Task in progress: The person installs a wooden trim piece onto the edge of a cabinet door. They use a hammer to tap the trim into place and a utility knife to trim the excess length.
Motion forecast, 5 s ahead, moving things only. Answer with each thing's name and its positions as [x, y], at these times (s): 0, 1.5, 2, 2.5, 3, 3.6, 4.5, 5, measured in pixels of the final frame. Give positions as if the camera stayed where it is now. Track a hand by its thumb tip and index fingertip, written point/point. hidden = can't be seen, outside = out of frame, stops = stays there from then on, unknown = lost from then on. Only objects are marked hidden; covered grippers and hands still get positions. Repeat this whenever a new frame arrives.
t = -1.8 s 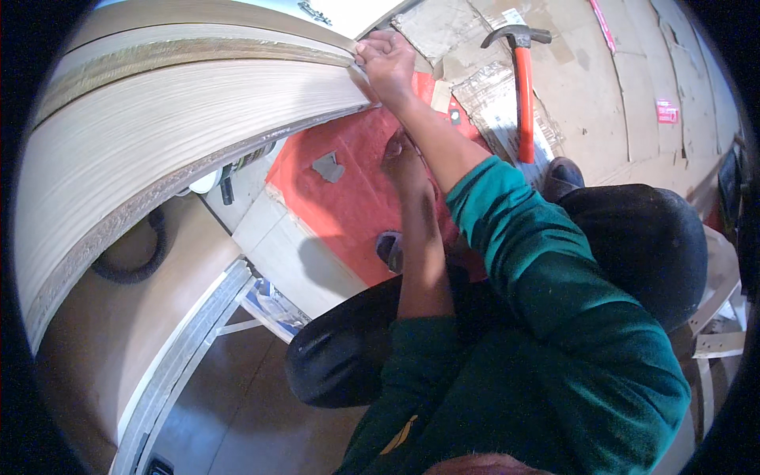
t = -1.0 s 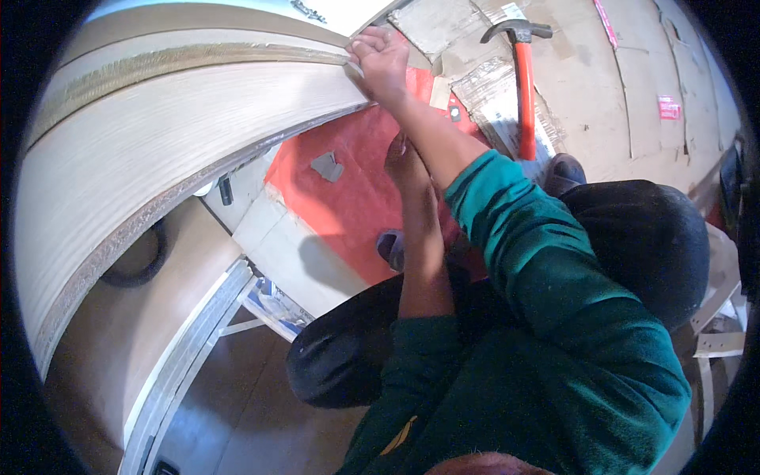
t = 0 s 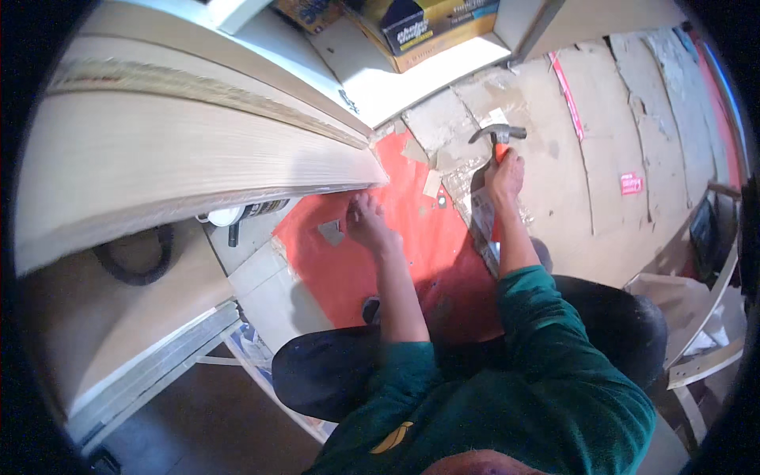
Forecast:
claw hammer with orange handle: [503, 169] [428, 122] [427, 122] [425, 119] [425, 115] [417, 93] [406, 73] [396, 123]
left hand: [357, 199]/[362, 194] [315, 185]/[325, 161] [317, 187]/[323, 160] [321, 186]/[325, 165] [321, 186]/[329, 166] [318, 182]/[328, 156] [321, 183]/[333, 160] [322, 183]/[334, 158]
right hand: [490, 163]/[505, 154] [417, 146]/[411, 144] [417, 146]/[413, 140] [414, 139]/[403, 131] [414, 139]/[409, 132] [400, 124]/[392, 117] [398, 103]/[385, 89] [389, 127]/[377, 95]

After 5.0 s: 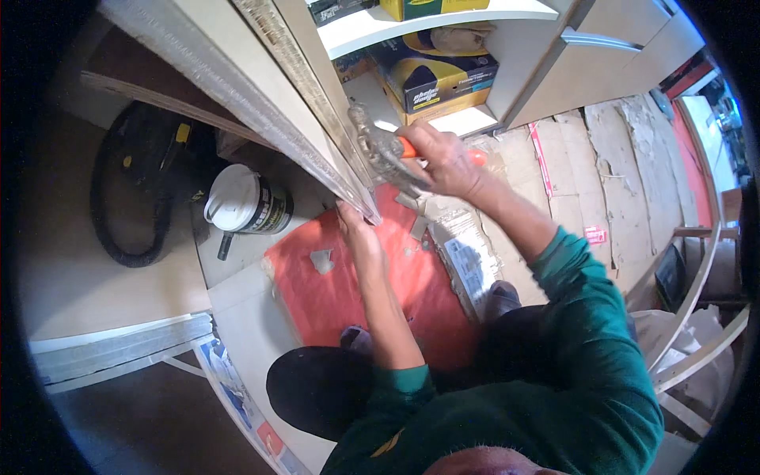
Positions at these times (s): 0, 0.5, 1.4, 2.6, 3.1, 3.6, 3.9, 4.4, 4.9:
claw hammer with orange handle: [418, 150] [383, 155] [499, 220] [531, 217] stops
thin wood-colored trim strip: hidden hidden hidden hidden hidden [519, 94] [436, 173] [435, 171] [425, 171]
left hand: [336, 200]/[344, 186] [332, 200]/[339, 190] [325, 209]/[336, 193] [309, 154]/[274, 140] [326, 184]/[282, 171] [489, 201]/[494, 194] [376, 204]/[392, 196] [369, 182]/[379, 182] [376, 180]/[383, 179]
right hand: [403, 161]/[399, 135] [362, 170]/[370, 140] [484, 204]/[491, 202] unknown

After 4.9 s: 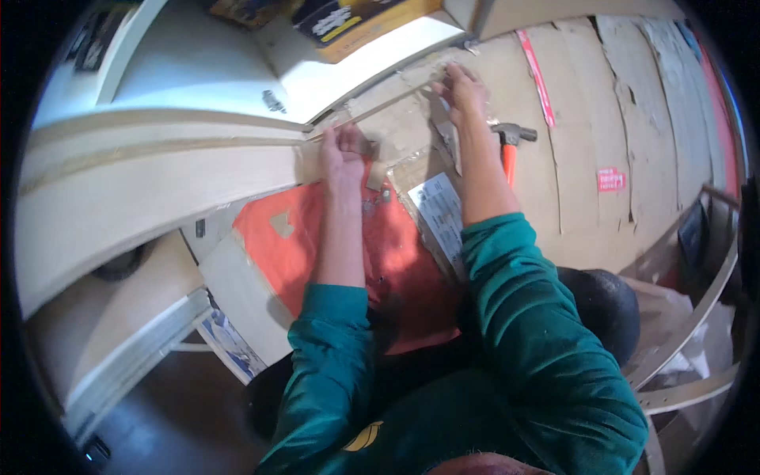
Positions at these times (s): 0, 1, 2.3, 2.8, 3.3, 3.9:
thin wood-colored trim strip: [380, 107] [381, 74] [369, 86] [372, 83] [374, 79] [380, 70]
left hand: [321, 129]/[331, 125] [308, 118]/[321, 116] [311, 113]/[323, 109] [313, 109]/[326, 106] [303, 111]/[317, 108] [300, 111]/[312, 107]
right hand: [448, 65]/[447, 66] [435, 42]/[440, 45] [446, 36]/[442, 35] [447, 38]/[446, 36] [437, 34]/[437, 35] [445, 36]/[441, 40]

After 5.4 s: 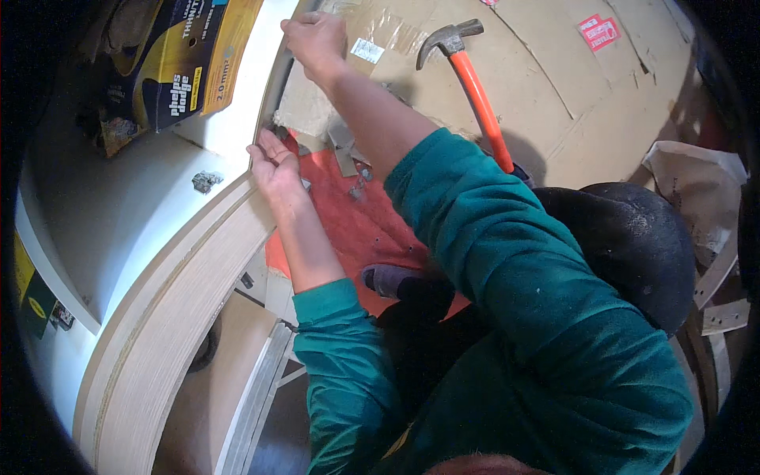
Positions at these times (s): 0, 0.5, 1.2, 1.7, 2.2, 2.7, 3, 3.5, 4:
thin wood-colored trim strip: [274, 69] [275, 81] [275, 88] [271, 111] hidden hidden hidden [275, 94] [274, 89]
left hand: [245, 149]/[252, 137] [245, 147]/[252, 134] [250, 146]/[261, 133] [258, 139]/[263, 134] [253, 141]/[251, 132] [263, 143]/[259, 130] [269, 146]/[267, 140] [257, 153]/[259, 148] [255, 164]/[263, 164]
right hand: [284, 27]/[293, 26] [276, 49]/[284, 47] [270, 68]/[277, 66] [272, 79]/[272, 84] [272, 68]/[268, 69] [281, 69]/[278, 64] [268, 90]/[261, 88] [276, 93]/[275, 78] [266, 134]/[262, 118]

